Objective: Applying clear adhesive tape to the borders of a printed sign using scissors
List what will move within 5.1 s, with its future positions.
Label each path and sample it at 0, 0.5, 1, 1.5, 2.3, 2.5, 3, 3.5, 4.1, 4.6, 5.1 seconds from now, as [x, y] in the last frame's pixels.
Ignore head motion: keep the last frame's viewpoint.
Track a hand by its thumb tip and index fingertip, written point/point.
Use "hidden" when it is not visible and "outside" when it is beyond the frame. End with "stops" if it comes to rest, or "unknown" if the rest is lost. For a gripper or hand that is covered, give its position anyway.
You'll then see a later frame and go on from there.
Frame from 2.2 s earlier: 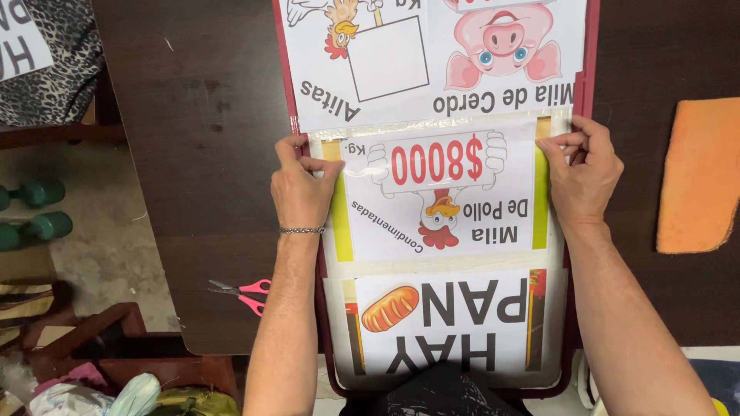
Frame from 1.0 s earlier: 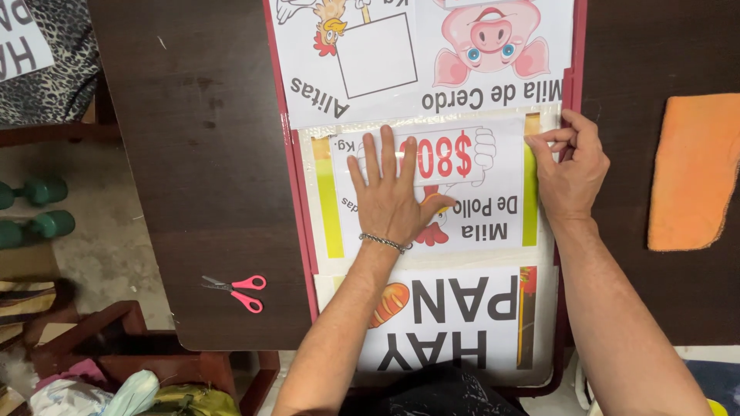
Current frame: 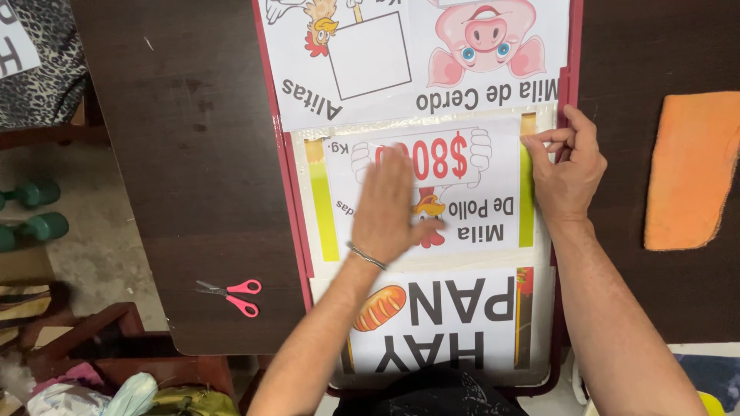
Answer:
left hand: [445, 227]/[409, 158] [501, 202]/[436, 136] [518, 184]/[446, 121] [529, 169]/[452, 110] [557, 201]/[502, 138] [538, 197]/[482, 142] [499, 162]/[478, 138] [499, 148]/[482, 144] [521, 144]/[515, 164] [515, 141]/[504, 173] [516, 145]/[503, 179]
right hand: [526, 136]/[563, 110] [524, 136]/[568, 106] [528, 133]/[573, 102] [528, 133]/[565, 100] [530, 133]/[566, 96] [531, 132]/[561, 100] [524, 141]/[529, 136] [526, 144]/[528, 139] [530, 152]/[524, 146] [509, 115]/[561, 28] [504, 122]/[555, 31]

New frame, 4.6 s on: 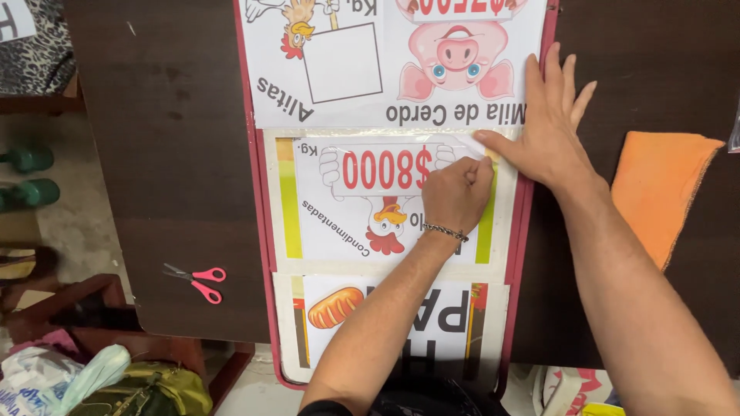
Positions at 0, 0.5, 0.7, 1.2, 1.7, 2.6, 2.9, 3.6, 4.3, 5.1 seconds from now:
left hand: [483, 161]/[469, 190] [483, 165]/[468, 196] [484, 166]/[466, 198] [483, 169]/[465, 201] [482, 172]/[463, 203] [479, 177]/[457, 207] [477, 177]/[458, 207] [475, 183]/[455, 211] [483, 177]/[455, 207] [488, 168]/[477, 189]
right hand: [474, 136]/[533, 56] [473, 141]/[530, 57] [472, 139]/[531, 55] [472, 140]/[529, 56] [472, 140]/[529, 55] [474, 142]/[530, 56] [475, 139]/[532, 54] [475, 140]/[531, 54] [506, 190]/[501, 150] [489, 167]/[490, 167]

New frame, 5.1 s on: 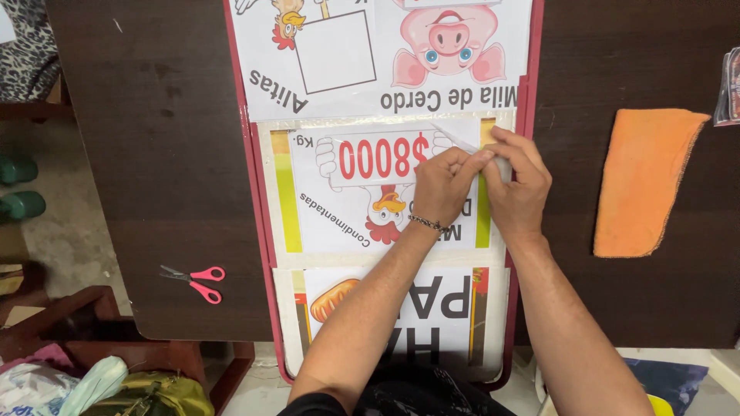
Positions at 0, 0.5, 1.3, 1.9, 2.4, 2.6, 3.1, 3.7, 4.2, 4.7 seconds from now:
left hand: [484, 153]/[474, 175] [465, 184]/[449, 158] [478, 192]/[439, 137] [468, 184]/[435, 125] [467, 198]/[450, 138] [463, 206]/[456, 146] [463, 208]/[461, 144] [472, 203]/[462, 144] [476, 198]/[467, 139] [480, 201]/[473, 141]
right hand: [484, 152]/[485, 152] [485, 149]/[485, 152] [483, 149]/[484, 143] [483, 148]/[484, 144] [482, 153]/[483, 149] [483, 151]/[483, 154] [497, 140]/[493, 163] [498, 142]/[496, 166] [503, 143]/[498, 162] [506, 137]/[498, 156]

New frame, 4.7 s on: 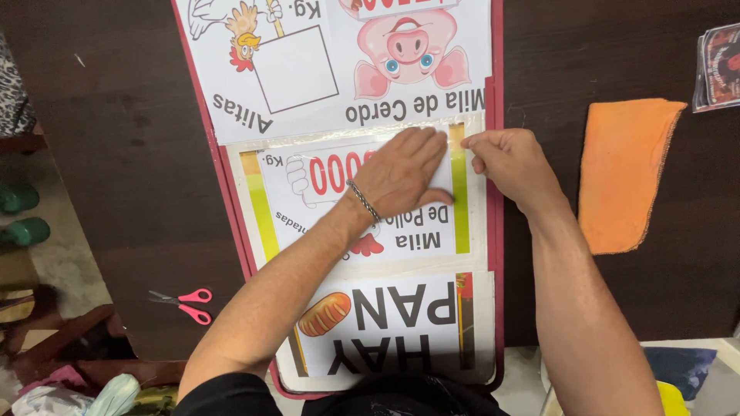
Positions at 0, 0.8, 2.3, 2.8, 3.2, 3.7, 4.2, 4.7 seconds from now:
strip of clear adhesive tape: [348, 140] [347, 135] [347, 135] [347, 135] [347, 135] [346, 131] [339, 133] [331, 139]
left hand: [454, 207]/[444, 146] [462, 202]/[454, 140] [386, 215]/[382, 190] [281, 215]/[271, 203] [278, 209]/[267, 198] [279, 206]/[268, 195] [283, 202]/[269, 193] [266, 172]/[253, 151]
right hand: [474, 141]/[468, 161] [505, 144]/[495, 138] [384, 189]/[402, 138] [361, 194]/[431, 117] [314, 165]/[308, 127] [315, 144]/[307, 131] [303, 144]/[304, 145] [294, 146]/[295, 145]

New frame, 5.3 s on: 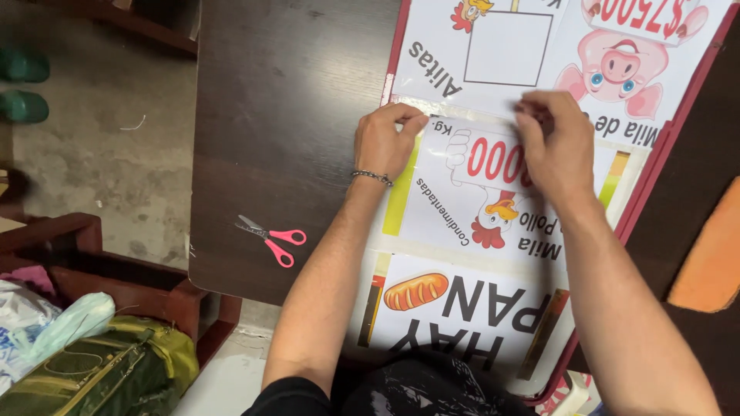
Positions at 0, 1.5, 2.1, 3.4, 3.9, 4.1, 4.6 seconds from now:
right hand: [518, 117]/[523, 98] [457, 172]/[487, 139] [452, 162]/[490, 130] [423, 165]/[477, 128] [433, 162]/[483, 128] [434, 172]/[471, 140] [429, 160]/[461, 122]

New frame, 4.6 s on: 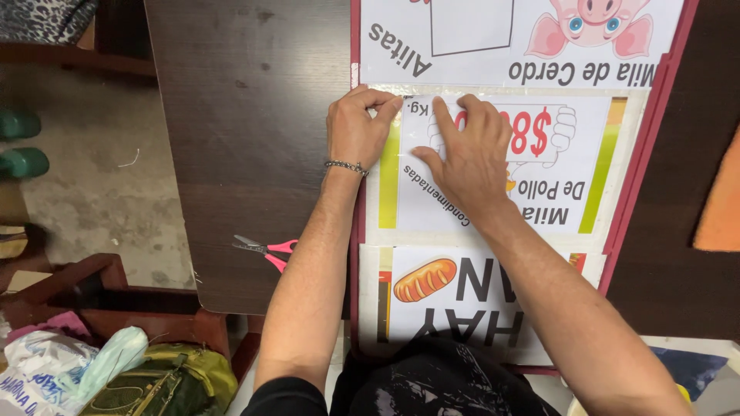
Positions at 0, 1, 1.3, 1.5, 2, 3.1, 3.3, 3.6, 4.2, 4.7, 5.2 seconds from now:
right hand: [409, 147]/[436, 100] [436, 84]/[477, 89] [471, 119]/[476, 113] [460, 132]/[461, 119] [456, 132]/[457, 103] [444, 124]/[438, 107] [444, 125]/[433, 116] [450, 120]/[428, 110] [443, 127]/[433, 82] [416, 158]/[420, 117] [382, 156]/[410, 109]

